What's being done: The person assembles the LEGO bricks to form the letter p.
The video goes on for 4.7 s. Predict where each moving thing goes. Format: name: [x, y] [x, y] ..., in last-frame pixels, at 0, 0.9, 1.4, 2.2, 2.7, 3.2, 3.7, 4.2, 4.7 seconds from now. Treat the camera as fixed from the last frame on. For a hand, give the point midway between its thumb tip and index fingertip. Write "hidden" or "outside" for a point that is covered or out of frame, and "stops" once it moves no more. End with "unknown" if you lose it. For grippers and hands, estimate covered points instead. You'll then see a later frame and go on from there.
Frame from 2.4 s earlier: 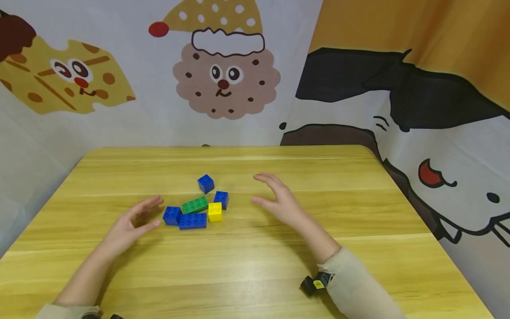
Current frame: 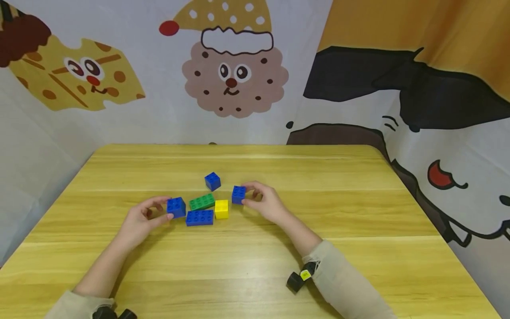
small blue square brick: [176, 207] [210, 204] [228, 208] [255, 209] [268, 212] [275, 216] [277, 217] stops
small blue square brick: [238, 195] [259, 207] [266, 213] [274, 222] [277, 226] [277, 231] stops
left hand: [171, 208] [206, 205] [225, 209] [253, 209] [266, 213] [273, 216] [276, 217] stops
right hand: [243, 194] [262, 207] [270, 214] [280, 223] [282, 227] stops

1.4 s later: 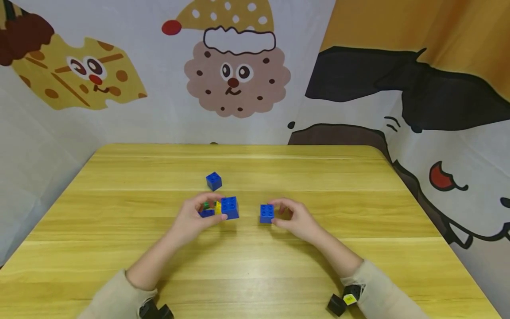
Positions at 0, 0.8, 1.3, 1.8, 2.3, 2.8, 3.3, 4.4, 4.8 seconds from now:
small blue square brick: [229, 207] [257, 209] [269, 212] [276, 216] [279, 217] stops
small blue square brick: [267, 214] [276, 222] [278, 226] [278, 231] stops
left hand: [227, 209] [255, 209] [268, 213] [275, 216] [278, 217] stops
right hand: [271, 214] [281, 223] [283, 227] stops

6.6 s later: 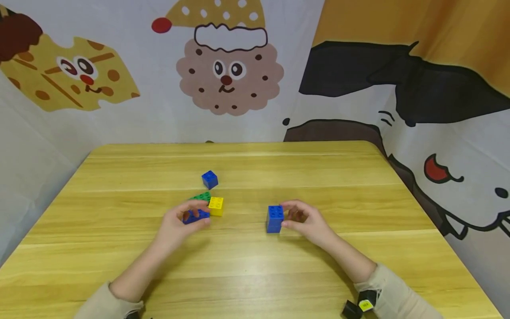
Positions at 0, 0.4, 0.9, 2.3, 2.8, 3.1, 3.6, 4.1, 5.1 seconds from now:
long blue brick: [196, 215] [196, 215] [196, 215] [197, 217] [198, 218] [200, 218] [209, 216] [226, 209] [256, 206]
left hand: [209, 213] [188, 210] [185, 213] [188, 220] [189, 222] [190, 222] [198, 219] [216, 213] [246, 209]

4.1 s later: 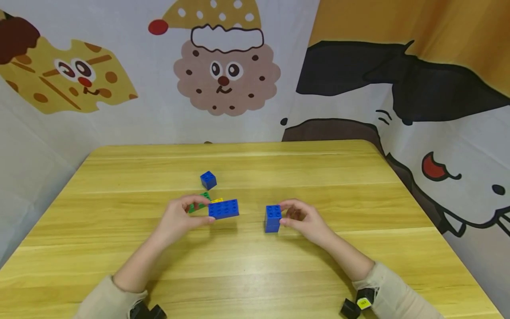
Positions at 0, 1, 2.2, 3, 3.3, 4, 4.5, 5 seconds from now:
long blue brick: [223, 209] [254, 205] [277, 204] [280, 208] stops
left hand: [214, 213] [244, 209] [268, 207] [272, 210] stops

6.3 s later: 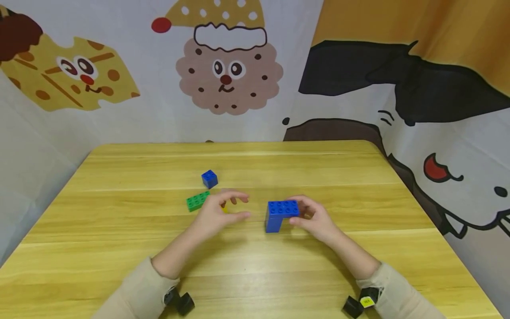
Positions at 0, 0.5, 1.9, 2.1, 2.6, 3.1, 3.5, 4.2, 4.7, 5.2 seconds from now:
yellow square brick: [224, 209] [224, 209] [219, 207] [220, 206] [219, 204] [224, 200] [235, 199] [251, 198] [266, 196] [276, 198]
left hand: [251, 207] [225, 203] [219, 207] [218, 207] [218, 204] [223, 201] [235, 199] [253, 198] [266, 196] [276, 198]

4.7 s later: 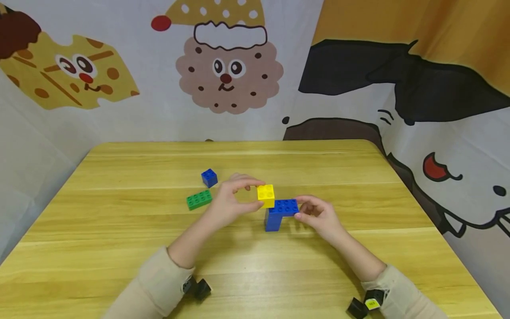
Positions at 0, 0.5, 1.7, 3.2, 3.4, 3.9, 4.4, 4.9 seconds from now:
yellow square brick: [266, 195] [276, 197] stops
left hand: [267, 195] [277, 197] [279, 202] [237, 168] [228, 167] [214, 169] [208, 174] [208, 177]

